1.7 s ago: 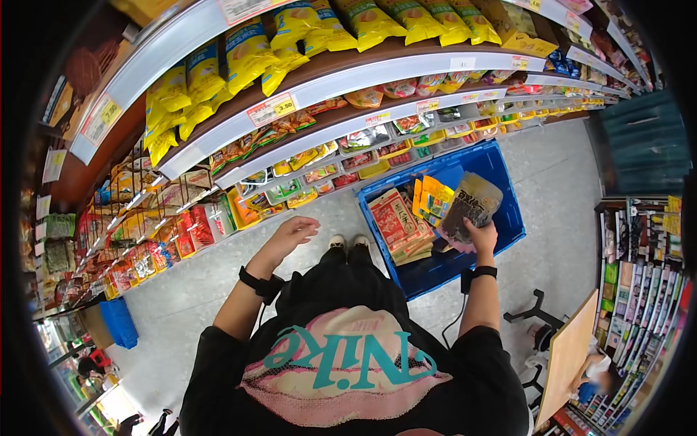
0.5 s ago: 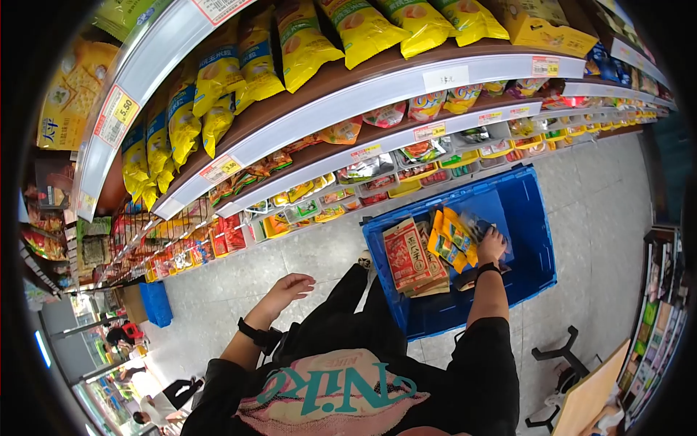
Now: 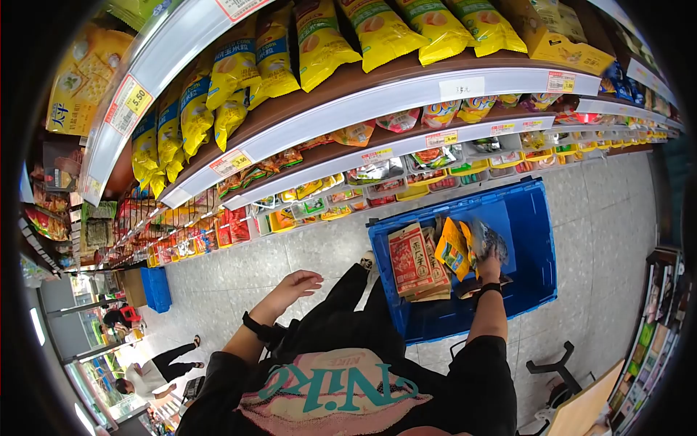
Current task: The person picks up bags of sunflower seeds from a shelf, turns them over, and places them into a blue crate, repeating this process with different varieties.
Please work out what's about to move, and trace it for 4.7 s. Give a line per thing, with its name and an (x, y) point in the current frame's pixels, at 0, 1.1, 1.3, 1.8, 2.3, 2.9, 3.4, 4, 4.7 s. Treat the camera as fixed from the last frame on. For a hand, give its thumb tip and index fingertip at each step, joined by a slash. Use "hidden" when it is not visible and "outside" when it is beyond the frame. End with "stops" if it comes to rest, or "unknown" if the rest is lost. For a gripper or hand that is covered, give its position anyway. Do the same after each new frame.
clear bags of dark sunflower seeds: (487, 242) (489, 247) (489, 247) (489, 247) (489, 247) (489, 247) (489, 247) (482, 249) (495, 254)
left hand: (313, 280)/(319, 277) (280, 283)/(289, 278) (286, 289)/(297, 285) (328, 318)/(336, 312) (452, 333)/(453, 326) (492, 290)/(490, 287) (496, 250)/(491, 246) (472, 231)/(469, 230) (517, 272)/(515, 273)
right hand: (479, 258)/(494, 243) (460, 270)/(452, 262) (416, 293)/(412, 285) (394, 329)/(399, 320) (486, 349)/(487, 341) (501, 316)/(500, 311) (513, 288)/(510, 284) (519, 276)/(515, 274) (511, 252)/(519, 253)

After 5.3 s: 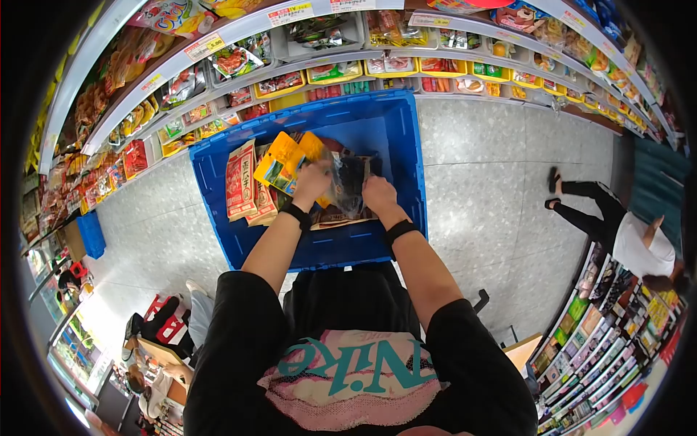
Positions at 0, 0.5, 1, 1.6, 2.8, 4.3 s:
clear bags of dark sunflower seeds: (348, 181) (357, 181) (358, 184) (357, 188) (350, 198) (321, 214)
yellow sunflower seed bags: (291, 163) (291, 163) (291, 163) (307, 166) (299, 160) (288, 156)
left hand: (329, 174)/(329, 163) (345, 200)/(343, 192) (345, 224)/(348, 204) (307, 157)/(300, 142) (281, 180)/(276, 180) (270, 173)/(270, 172)
right hand: (363, 180)/(369, 185) (353, 182)/(358, 185) (333, 189)/(347, 197) (351, 193)/(360, 192) (353, 204)/(363, 202) (327, 220)/(329, 222)

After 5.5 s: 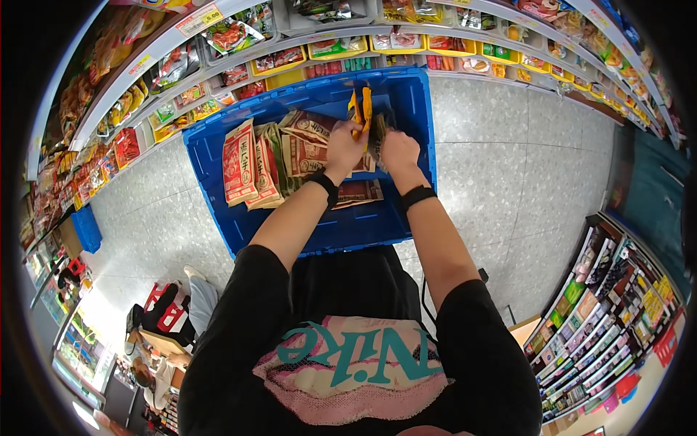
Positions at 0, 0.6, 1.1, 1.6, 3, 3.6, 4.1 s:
clear bags of dark sunflower seeds: (380, 131) (381, 115) stops
yellow sunflower seed bags: (360, 116) (358, 133) (379, 176) (395, 178) (388, 164) stops
red-brown and tan seed bag: (306, 156) (306, 156) (306, 156) (306, 156) (306, 156) (325, 149) (326, 121)
left hand: (365, 132)/(359, 129) (361, 158)/(355, 154) (382, 203)/(380, 196) (398, 212)/(400, 209) (338, 137)/(345, 126) (299, 165)/(314, 132) (292, 126)/(293, 122)
right hand: (387, 140)/(388, 139) (391, 119)/(395, 115) (376, 182)/(388, 198) (405, 187)/(399, 204) (368, 176)/(371, 181) (363, 187)/(372, 181) (363, 185)/(371, 180)

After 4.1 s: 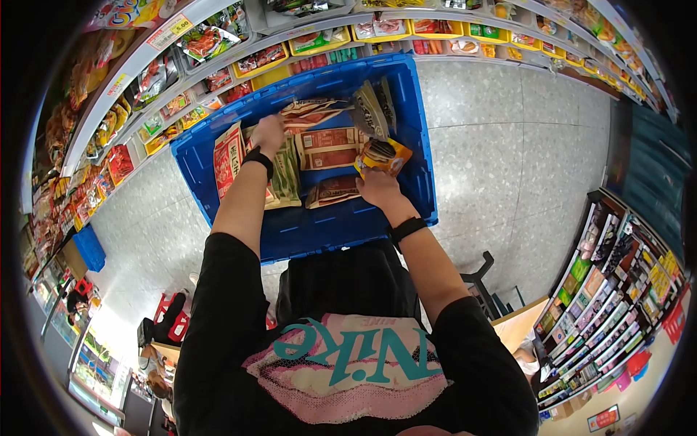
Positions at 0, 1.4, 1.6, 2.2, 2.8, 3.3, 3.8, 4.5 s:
yellow sunflower seed bags: (382, 157) (377, 159) (376, 162) (376, 188) (373, 191) (361, 169) (358, 180) (377, 186)
red-brown and tan seed bags: (330, 148) (329, 143) (328, 147) (324, 170) (306, 138) (297, 140) (310, 157) (327, 159)
left hand: (280, 125)/(281, 121) (321, 147)/(316, 147) (318, 148)/(313, 147) (302, 144)/(302, 145) (282, 125)/(284, 124) (271, 130)/(270, 128) (297, 153)/(296, 150) (332, 171)/(332, 161)
right hand: (358, 179)/(366, 173) (386, 179)/(382, 177) (383, 177)/(378, 176) (391, 204)/(387, 198) (384, 193)/(380, 189) (369, 165)/(367, 161) (372, 181)/(371, 179) (382, 197)/(380, 197)

